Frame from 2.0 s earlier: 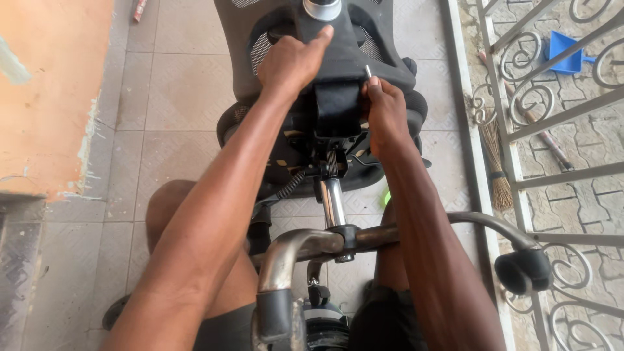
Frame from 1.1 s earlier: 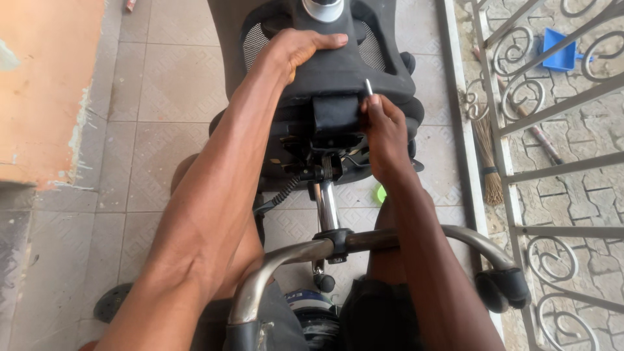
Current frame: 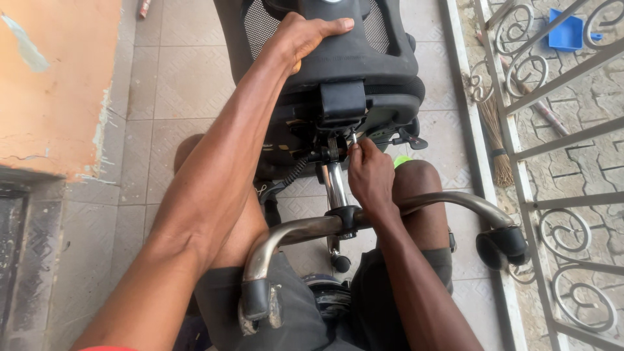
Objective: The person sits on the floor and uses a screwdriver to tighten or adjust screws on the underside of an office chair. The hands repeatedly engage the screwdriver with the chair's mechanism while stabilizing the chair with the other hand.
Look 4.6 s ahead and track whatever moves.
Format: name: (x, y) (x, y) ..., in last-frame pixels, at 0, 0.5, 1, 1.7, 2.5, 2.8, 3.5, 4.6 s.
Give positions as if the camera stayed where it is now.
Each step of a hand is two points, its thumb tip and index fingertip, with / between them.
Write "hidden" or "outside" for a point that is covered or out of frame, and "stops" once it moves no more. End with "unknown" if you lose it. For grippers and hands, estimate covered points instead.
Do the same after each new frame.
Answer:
silver hex key: (355, 141) (357, 145) (356, 144) (358, 153) (359, 155) (358, 150) (359, 142) (361, 149)
right hand: (357, 143)/(353, 153) (358, 143)/(351, 151) (356, 149)/(349, 150) (350, 168)/(353, 145) (355, 158)/(362, 160) (357, 156)/(354, 164) (363, 145)/(364, 162) (362, 154)/(357, 150)

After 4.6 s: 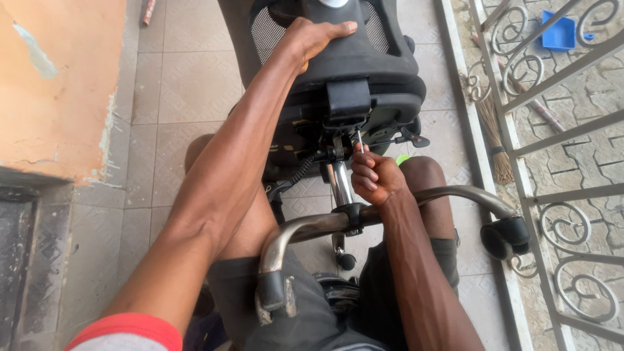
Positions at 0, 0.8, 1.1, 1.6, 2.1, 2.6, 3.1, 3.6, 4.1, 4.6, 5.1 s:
left hand: (354, 28)/(327, 35) (356, 28)/(331, 46) (357, 28)/(330, 45) (356, 29)/(332, 45) (356, 30)/(333, 49) (356, 30)/(332, 46) stops
right hand: (362, 147)/(357, 143) (362, 139)/(355, 149) (362, 140)/(357, 137) (366, 140)/(357, 135) (355, 159)/(361, 143) (369, 155)/(358, 139) (359, 153)/(361, 142) (364, 146)/(359, 137) (365, 142)/(355, 141) (368, 149)/(357, 141) (361, 148)/(360, 139)

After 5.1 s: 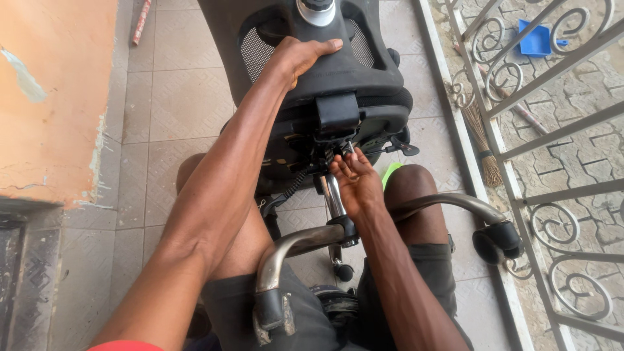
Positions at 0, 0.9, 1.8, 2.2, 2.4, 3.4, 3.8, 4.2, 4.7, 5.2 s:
right hand: (353, 157)/(351, 148) (350, 168)/(345, 160) (361, 181)/(362, 140) (361, 172)/(364, 152) (363, 161)/(359, 151) (351, 163)/(354, 166) (354, 160)/(346, 163) (357, 160)/(346, 162) (356, 156)/(350, 158) (355, 162)/(356, 144)

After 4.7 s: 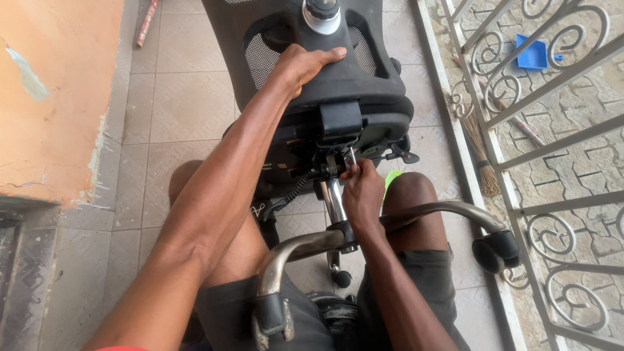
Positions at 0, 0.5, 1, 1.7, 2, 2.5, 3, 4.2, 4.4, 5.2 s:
silver hex key: (353, 158) (354, 155) (353, 152) (349, 151) (349, 150) (350, 146) (348, 145) (333, 152) (333, 151) (336, 164)
left hand: (342, 52)/(325, 74) (344, 50)/(319, 75) (343, 52)/(325, 70) (342, 53)/(323, 63) (342, 52)/(324, 63) (342, 49)/(322, 62) (340, 47)/(322, 59) (338, 45)/(318, 70) stops
right hand: (357, 164)/(351, 167) (356, 171)/(357, 153) (354, 152)/(353, 152) (353, 144)/(347, 154) (356, 145)/(350, 154) (356, 142)/(349, 147) (352, 143)/(348, 144) (335, 155)/(330, 153) (336, 156)/(334, 151) (339, 165)/(333, 152)

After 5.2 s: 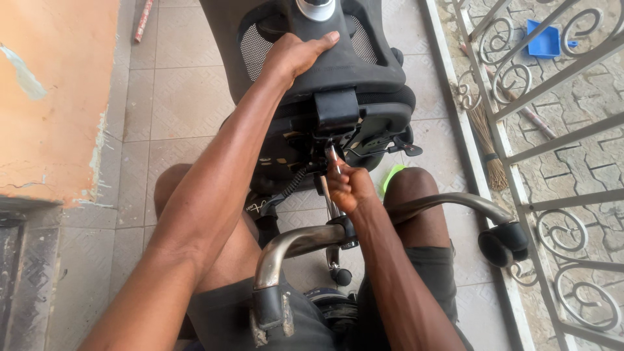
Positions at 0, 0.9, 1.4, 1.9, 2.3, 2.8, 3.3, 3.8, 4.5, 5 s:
black mesh office chair: (337, 109) (337, 110) (336, 109) (336, 108) (336, 111) (337, 109) (338, 111) (337, 108) (335, 106) (333, 95)
silver hex key: (335, 160) (334, 149) (335, 158) (331, 155) (336, 162) (328, 149) (329, 151) (330, 148) (331, 152) (334, 164)
left hand: (337, 39)/(315, 63) (337, 40)/(314, 66) (338, 40)/(314, 66) (336, 39)/(316, 65) (338, 41)/(315, 69) (337, 40)/(312, 69) (340, 41)/(313, 72) (336, 39)/(314, 67) (333, 38)/(306, 63) (330, 45)/(294, 54)
right hand: (339, 162)/(332, 148) (340, 157)/(328, 154) (325, 167)/(328, 167) (333, 167)/(329, 148) (340, 163)/(331, 151) (319, 169)/(328, 158) (327, 162)/(336, 157) (325, 162)/(329, 165) (331, 152)/(326, 158) (331, 163)/(328, 171)

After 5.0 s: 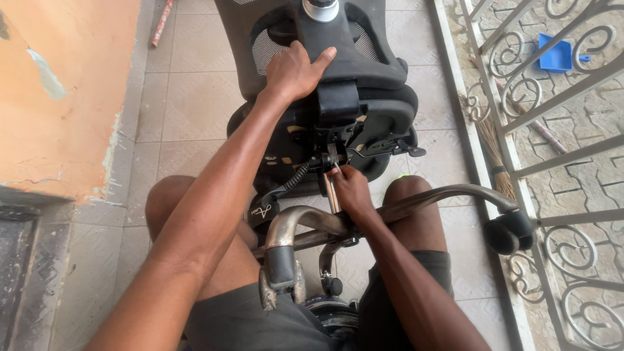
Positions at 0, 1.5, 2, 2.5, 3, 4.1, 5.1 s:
black mesh office chair: (338, 101) (326, 105) (326, 105) (326, 105) (326, 105) (336, 110) (337, 112)
silver hex key: (337, 169) hidden hidden hidden (346, 118) (325, 154) (330, 153)
left hand: (336, 53)/(301, 61) (425, 134)/(424, 126) (423, 142)/(416, 137) (403, 117)/(399, 110) (310, 102)/(303, 91) (318, 55)/(294, 69) (334, 56)/(301, 87)
right hand: (335, 167)/(331, 176) (400, 189)/(403, 189) (405, 173)/(409, 176) (420, 141)/(425, 153) (355, 123)/(355, 124) (319, 152)/(322, 147) (321, 151)/(321, 148)

